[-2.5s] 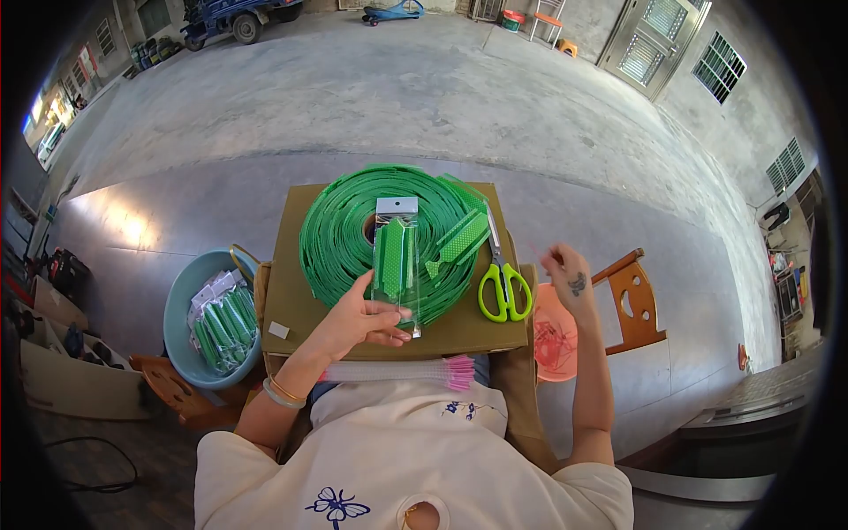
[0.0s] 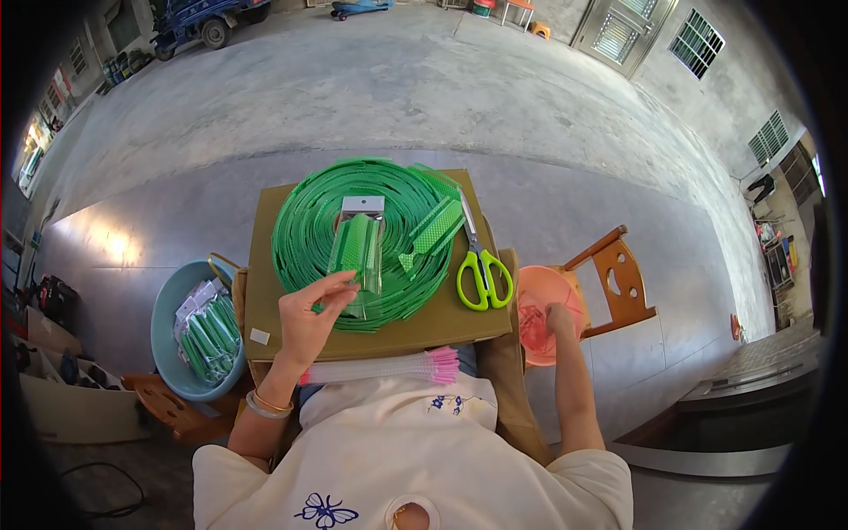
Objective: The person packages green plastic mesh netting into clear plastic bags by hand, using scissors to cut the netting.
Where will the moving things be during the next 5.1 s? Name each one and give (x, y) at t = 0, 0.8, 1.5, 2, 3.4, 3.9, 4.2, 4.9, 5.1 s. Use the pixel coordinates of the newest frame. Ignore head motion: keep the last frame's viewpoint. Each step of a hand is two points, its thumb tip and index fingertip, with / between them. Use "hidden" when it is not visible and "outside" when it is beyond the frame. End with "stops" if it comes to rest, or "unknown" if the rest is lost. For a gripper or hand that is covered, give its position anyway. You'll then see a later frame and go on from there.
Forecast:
clear bag of green netting: (358, 252) (352, 249) (351, 249) (350, 258) (363, 263) (363, 263) (363, 262) (368, 242) (322, 237)
left hand: (349, 294)/(350, 273) (350, 292)/(350, 275) (350, 292)/(352, 276) (348, 295)/(350, 281) (359, 311)/(354, 318) (360, 311)/(354, 319) (362, 315)/(355, 321) (366, 307)/(367, 309) (318, 291)/(327, 289)
right hand: (537, 305)/(547, 308) (557, 287)/(563, 300) (561, 296)/(558, 295) (438, 297)/(434, 270) (390, 304)/(398, 311) (396, 304)/(391, 295) (405, 290)/(409, 288) (391, 298)/(407, 293) (403, 283)/(412, 278)

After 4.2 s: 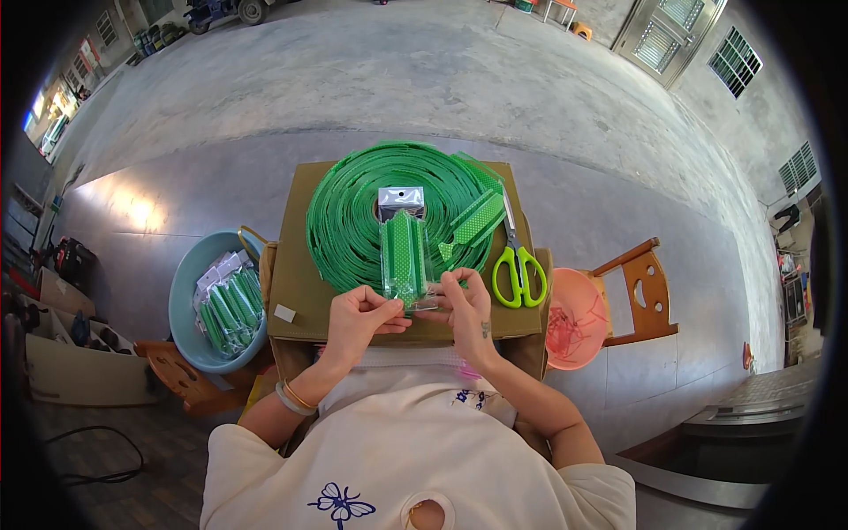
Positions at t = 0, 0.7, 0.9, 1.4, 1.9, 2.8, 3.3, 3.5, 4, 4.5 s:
clear bag of green netting: (403, 248) (411, 228) (364, 218) (211, 306) hidden hidden hidden hidden hidden hidden
green dotted netting strip: (477, 219) (477, 219) (477, 219) (477, 219) (477, 219) (197, 160) (208, 266) (246, 281) (255, 279) (262, 325)
left hand: (397, 301)/(389, 307) (402, 294)/(402, 296) (354, 273)/(364, 272) (216, 313)/(195, 314) (460, 217)/(442, 191) (131, 151)/(140, 147) (125, 257)/(120, 258) (228, 252)/(218, 210) (265, 280)/(270, 271) (378, 347)/(362, 314)
right hand: (443, 280)/(447, 278) (429, 287)/(446, 284) (444, 273)/(453, 268) (551, 246)/(553, 239) (517, 267)/(529, 255) (501, 273)/(520, 261) stops

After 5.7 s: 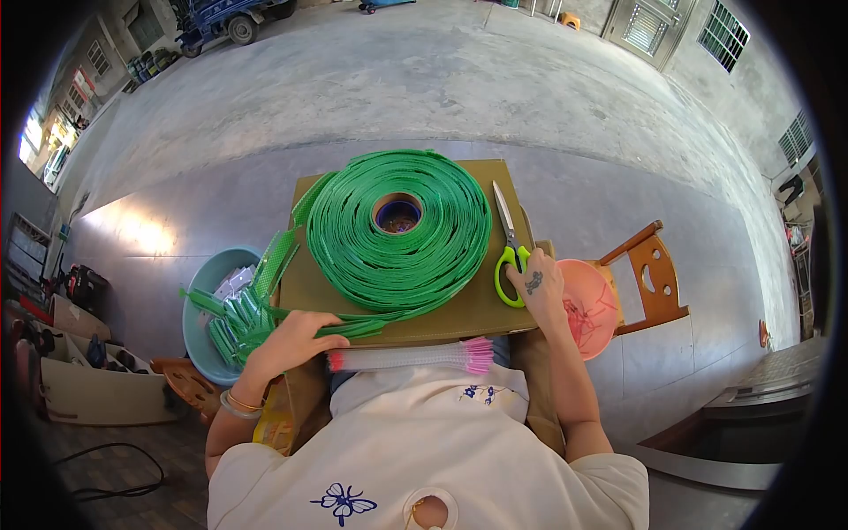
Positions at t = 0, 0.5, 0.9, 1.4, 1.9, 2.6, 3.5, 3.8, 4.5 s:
green dotted netting strip: (265, 325) (281, 324) (284, 325) (292, 317) (304, 326) (311, 327) (315, 325) stops
small piece of clear tape: hidden hidden hidden hidden hidden hidden (506, 247) (510, 247) (486, 227)
left hand: (347, 347)/(339, 327) (446, 337)/(447, 315) (445, 327)/(461, 311) (443, 311)/(457, 293) (482, 320)/(476, 278) (487, 292)/(490, 239) (483, 261)/(482, 253) (478, 263)/(476, 259) (460, 256)/(466, 248)
right hand: (509, 268)/(532, 265) (501, 270)/(521, 272) (470, 293)/(483, 295) (488, 286)/(494, 288) (507, 271)/(507, 253) (496, 261)/(506, 253) (499, 251)/(509, 220) (527, 228)/(540, 190) (480, 259)/(484, 245)

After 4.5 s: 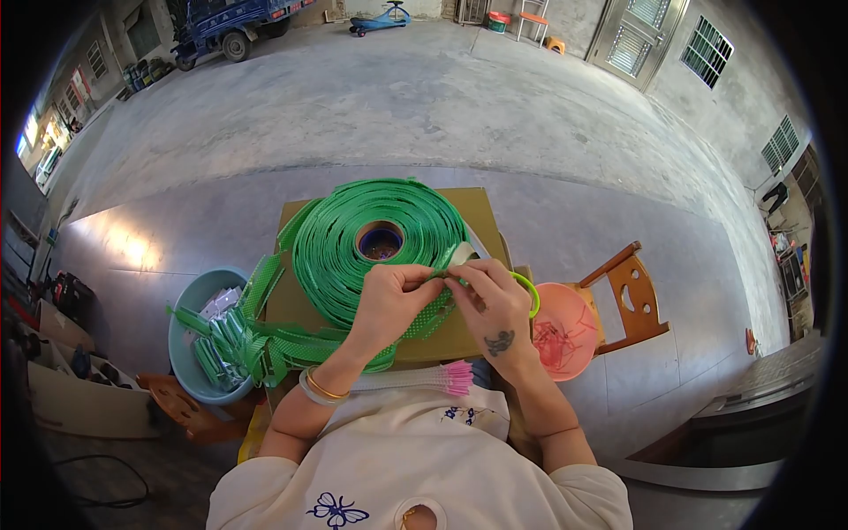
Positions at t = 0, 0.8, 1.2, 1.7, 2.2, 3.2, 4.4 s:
small piece of clear tape: (461, 256) (443, 257) (441, 260) (456, 257) (455, 259) (438, 271) (444, 271)
left hand: (438, 283)/(443, 275) (435, 290)/(434, 279) (433, 291)/(433, 281) (435, 283)/(437, 277) (439, 289)/(443, 286) (437, 299)/(433, 299) (436, 302)/(435, 302)

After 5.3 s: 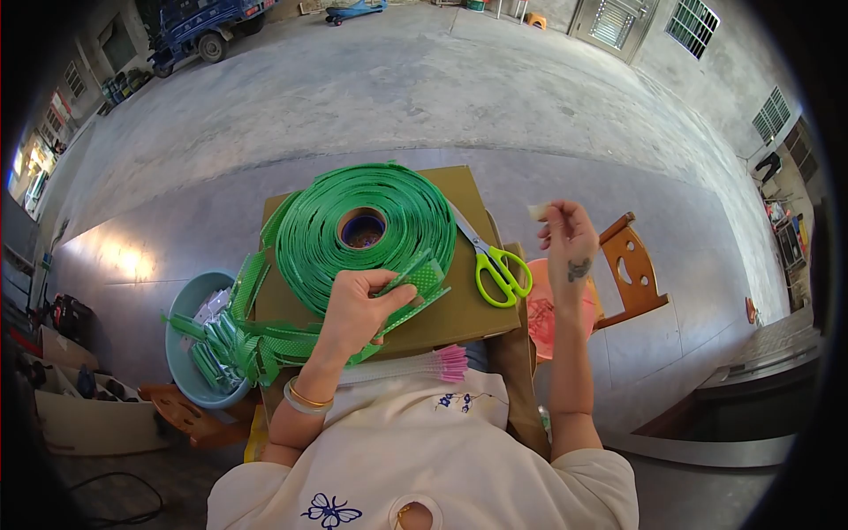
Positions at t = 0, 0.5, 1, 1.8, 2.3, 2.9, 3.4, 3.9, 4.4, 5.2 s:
green dotted netting strip: (292, 344) (299, 340) (295, 340) (276, 348) (425, 267) (407, 298) (380, 277) (460, 198) (476, 202) (367, 214)
left hand: (412, 290)/(415, 292) (410, 288)/(412, 291) (411, 291)/(412, 291) (418, 276)/(421, 273) (400, 300)/(417, 279) (405, 287)/(412, 267) (402, 232)/(400, 216) (367, 273)/(380, 246) (327, 296)/(334, 290) (398, 137)/(397, 139)
right hand: (550, 212)/(547, 212) (562, 299)/(562, 300) (551, 323)/(551, 322) (505, 243)/(494, 253) (504, 189)/(493, 192) (466, 197)/(449, 203) (415, 226)/(380, 201) (476, 163)/(450, 157) (554, 144)/(539, 128) (398, 172)/(334, 184)

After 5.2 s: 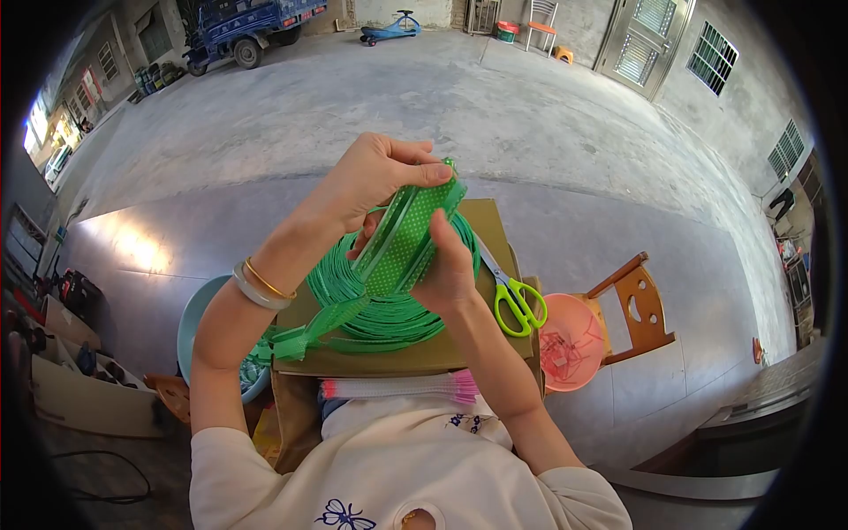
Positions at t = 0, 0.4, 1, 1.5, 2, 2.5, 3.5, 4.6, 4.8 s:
green dotted netting strip: (408, 238) (477, 208) (496, 217) (438, 228) (513, 209) (514, 230) (430, 284) (401, 265) (398, 271)
left hand: (443, 170)/(440, 172) (398, 272)/(401, 257) (355, 303)/(366, 290) (460, 162)/(459, 160) (418, 310)/(428, 293) (357, 348)/(361, 336) (422, 224)/(422, 224) (391, 222)/(401, 234) (403, 251)/(405, 246)
right hand: (442, 204)/(381, 207) (485, 183)/(476, 165) (511, 191)/(501, 174) (500, 195)/(410, 189) (517, 184)/(512, 175) (520, 205)/(518, 199) (421, 295)/(392, 296) (428, 282)/(418, 242) (417, 286)/(420, 242)

